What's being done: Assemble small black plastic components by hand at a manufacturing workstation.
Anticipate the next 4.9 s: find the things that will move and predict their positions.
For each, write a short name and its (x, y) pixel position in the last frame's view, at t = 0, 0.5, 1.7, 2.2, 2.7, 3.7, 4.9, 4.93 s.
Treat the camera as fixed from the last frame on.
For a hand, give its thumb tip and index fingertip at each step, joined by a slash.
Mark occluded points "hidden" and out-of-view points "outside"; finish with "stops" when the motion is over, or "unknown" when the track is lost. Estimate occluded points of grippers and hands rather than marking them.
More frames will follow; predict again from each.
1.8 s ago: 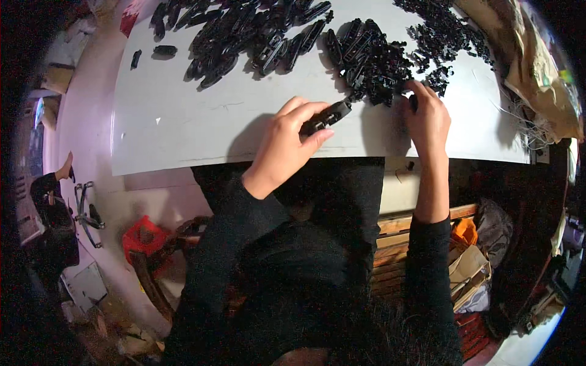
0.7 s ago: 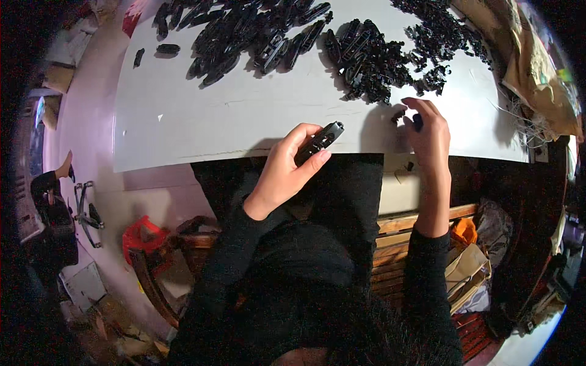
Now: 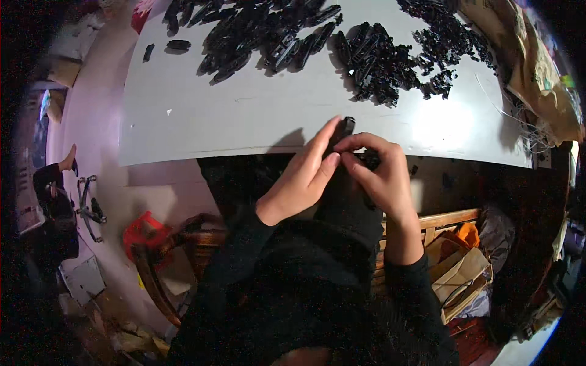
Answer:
black oblong plastic housing: (340, 135) (310, 171) hidden hidden hidden hidden hidden hidden
black oblong plastic housing: hidden hidden (316, 117) (332, 123) (400, 139) (373, 146) hidden hidden
small black plastic clip: hidden hidden (410, 108) (410, 108) (410, 108) (340, 137) hidden hidden
left hand: (337, 156)/(337, 117) (305, 170)/(318, 138) (305, 110)/(320, 103) (329, 140)/(325, 112) (352, 121)/(360, 91) (302, 107)/(324, 101) (320, 67)/(310, 57) (317, 70)/(313, 62)
right hand: (345, 158)/(346, 149) (318, 177)/(320, 163) (359, 131)/(359, 133) (340, 131)/(343, 124) (409, 131)/(407, 125) (343, 142)/(345, 142) (376, 88)/(384, 90) (377, 91)/(385, 92)

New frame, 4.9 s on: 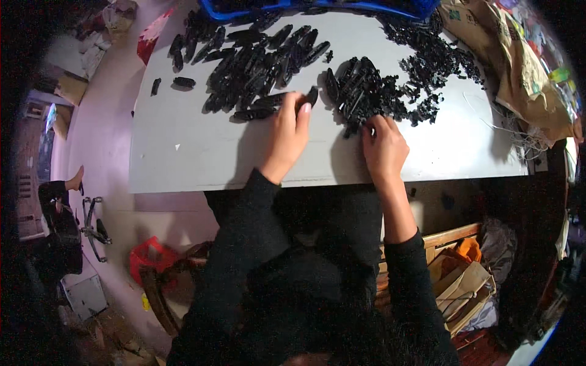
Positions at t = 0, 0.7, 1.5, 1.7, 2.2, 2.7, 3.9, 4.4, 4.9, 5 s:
black oblong plastic housing: (309, 99) (333, 146) hidden hidden hidden hidden hidden hidden hidden hidden
black oblong plastic housing: (254, 114) (254, 114) (266, 128) (284, 138) (316, 147) (326, 184) hidden hidden hidden hidden
black oblong plastic housing: (270, 101) (270, 101) (270, 101) (270, 101) (270, 101) (270, 101) (301, 144) (313, 151) hidden hidden
left hand: (310, 108)/(306, 100) (331, 161)/(333, 130) (269, 129)/(261, 121) (288, 141)/(287, 135) (319, 159)/(316, 126) (321, 192)/(333, 157) (290, 140)/(305, 126) (317, 166)/(313, 129) (263, 101)/(254, 81) (257, 96)/(248, 77)
right hand: (367, 123)/(374, 123) (337, 148)/(339, 151) (365, 128)/(361, 121) (358, 128)/(361, 128) (323, 165)/(322, 161) (324, 189)/(325, 182) (322, 153)/(320, 158) (323, 148)/(326, 153) (335, 155)/(340, 154) (352, 128)/(357, 124)

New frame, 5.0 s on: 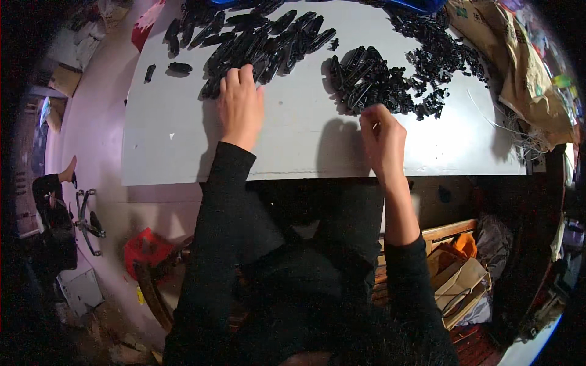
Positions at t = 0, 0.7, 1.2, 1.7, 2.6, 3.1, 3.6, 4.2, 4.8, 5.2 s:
black oblong plastic housing: hidden (283, 125) (293, 135) (312, 141) hidden hidden hidden hidden hidden hidden
black oblong plastic housing: hidden hidden hidden hidden hidden (322, 130) (329, 141) (346, 179) hidden hidden
black oblong plastic housing: hidden hidden hidden hidden hidden hidden hidden hidden (334, 89) (299, 98)
small black plastic clip: hidden hidden (353, 128) (318, 147) hidden hidden hidden hidden hidden hidden
small black plastic clip: hidden (358, 114) (358, 114) (358, 114) (354, 127) (341, 154) (331, 160) hidden hidden hidden
left hand: (258, 84)/(250, 64) (275, 123)/(295, 113) (296, 139)/(305, 125) (317, 155)/(312, 121) (293, 63)/(292, 57) (308, 123)/(323, 117) (322, 152)/(325, 126) (335, 195)/(348, 159) (337, 112)/(333, 100) (294, 105)/(296, 95)
right hand: (357, 120)/(362, 117) (356, 123)/(366, 126) (358, 132)/(367, 129) (323, 149)/(322, 151) (350, 129)/(357, 128) (345, 153)/(345, 152) (332, 167)/(333, 164) (335, 185)/(338, 180) (397, 131)/(394, 124) (383, 129)/(383, 132)

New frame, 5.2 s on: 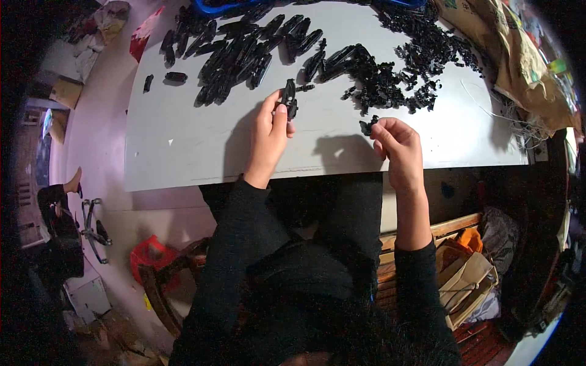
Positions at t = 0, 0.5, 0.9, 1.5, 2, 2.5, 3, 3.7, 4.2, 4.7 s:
black oblong plastic housing: (288, 99) (285, 106) (302, 116) (298, 106) (302, 104) (317, 113) (341, 149) hidden hidden hidden
black oblong plastic housing: hidden hidden hidden hidden hidden hidden hidden (326, 72) (298, 114) (313, 130)
small black plastic clip: (368, 126) (317, 124) (318, 121) (341, 114) (342, 115) (324, 123) hidden hidden hidden hidden
left hand: (284, 106)/(285, 96) (272, 106)/(286, 95) (290, 115)/(293, 99) (313, 123)/(311, 107) (321, 108)/(319, 109) (308, 113)/(318, 100) (340, 168)/(347, 128) (327, 78)/(318, 71) (291, 113)/(305, 107) (316, 145)/(307, 109)
right hand: (373, 124)/(374, 126) (326, 123)/(328, 125) (323, 119)/(325, 123) (346, 115)/(347, 119) (343, 115)/(345, 118) (321, 130)/(321, 133) (340, 149)/(339, 149) (374, 115)/(370, 105) (348, 121)/(350, 112) (317, 134)/(320, 132)

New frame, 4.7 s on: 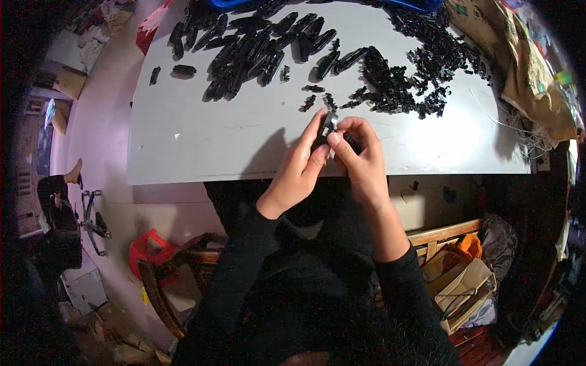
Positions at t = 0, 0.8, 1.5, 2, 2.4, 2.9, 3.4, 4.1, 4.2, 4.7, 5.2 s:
black oblong plastic housing: (325, 131) (337, 153) hidden hidden hidden hidden hidden hidden hidden hidden hidden
black oblong plastic housing: (272, 68) (272, 68) (294, 93) (314, 117) (335, 136) (359, 98) (373, 127) (343, 139) (346, 143) (353, 162) (347, 168)
black oblong plastic housing: (327, 65) (327, 65) (327, 65) (327, 65) (327, 65) (328, 58) (309, 91) (296, 140) (295, 142) (309, 145) (318, 151)
small black plastic clip: hidden hidden hidden hidden hidden hidden (334, 128) (338, 136) (338, 137) (326, 158) hidden
left hand: (327, 146)/(319, 109) (330, 173)/(333, 136) (284, 68)/(271, 63) (320, 130)/(315, 112) (330, 150)/(330, 112) (332, 72)/(335, 62) (301, 91)/(312, 84) (293, 142)/(305, 134) (292, 144)/(303, 136) (305, 151)/(310, 132) (320, 168)/(313, 134)
right hand: (329, 135)/(331, 132) (329, 156)/(337, 156) (351, 108)/(357, 105) (349, 144)/(351, 145) (338, 135)/(340, 139) (352, 95)/(359, 94) (357, 124)/(362, 119) (334, 136)/(343, 135) (337, 140)/(347, 136) (327, 161)/(331, 163) (321, 170)/(327, 167)

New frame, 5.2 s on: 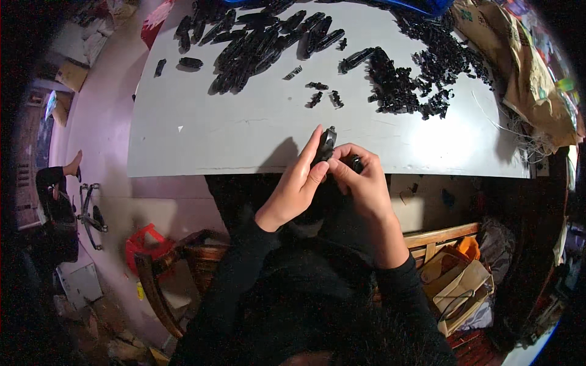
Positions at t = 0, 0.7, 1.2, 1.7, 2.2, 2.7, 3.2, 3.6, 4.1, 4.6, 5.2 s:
black oblong plastic housing: hidden hidden (273, 80) (310, 116) (341, 131) (341, 143) (335, 148) (330, 154) (339, 143) hidden hidden
black oblong plastic housing: hidden hidden hidden hidden hidden (238, 87) (277, 125) (290, 119) (316, 137) (319, 85) (340, 155)
black oblong plastic housing: hidden hidden hidden hidden hidden hidden (226, 83) (226, 83) (226, 83) (231, 74) (257, 113)
small black plastic clip: (335, 99) (335, 99) (338, 98) (317, 127) hidden hidden hidden hidden hidden hidden hidden
small black plastic clip: (313, 100) (313, 100) (313, 100) (313, 100) (313, 100) (311, 125) (302, 140) (299, 147) hidden hidden hidden
small black plastic clip: (317, 86) (317, 86) (317, 86) (317, 86) (317, 86) (317, 86) (317, 86) (317, 86) (317, 86) (316, 101) (315, 127)
left hand: (326, 164)/(319, 130) (287, 98)/(288, 74) (278, 78)/(272, 69) (311, 131)/(308, 94) (286, 106)/(285, 82) (242, 93)/(236, 89) (271, 119)/(282, 107) (284, 127)/(287, 105) (309, 151)/(311, 115) (238, 86)/(229, 79) (263, 118)/(254, 101)
right hand: (327, 166)/(332, 163) (304, 210)/(318, 193) (338, 102)/(348, 98) (317, 130)/(318, 131) (335, 117)/(339, 109) (316, 129)/(319, 128) (304, 145)/(308, 146) (304, 148)/(303, 145) (309, 136)/(314, 139) (315, 84)/(325, 77) (321, 127)/(321, 128)

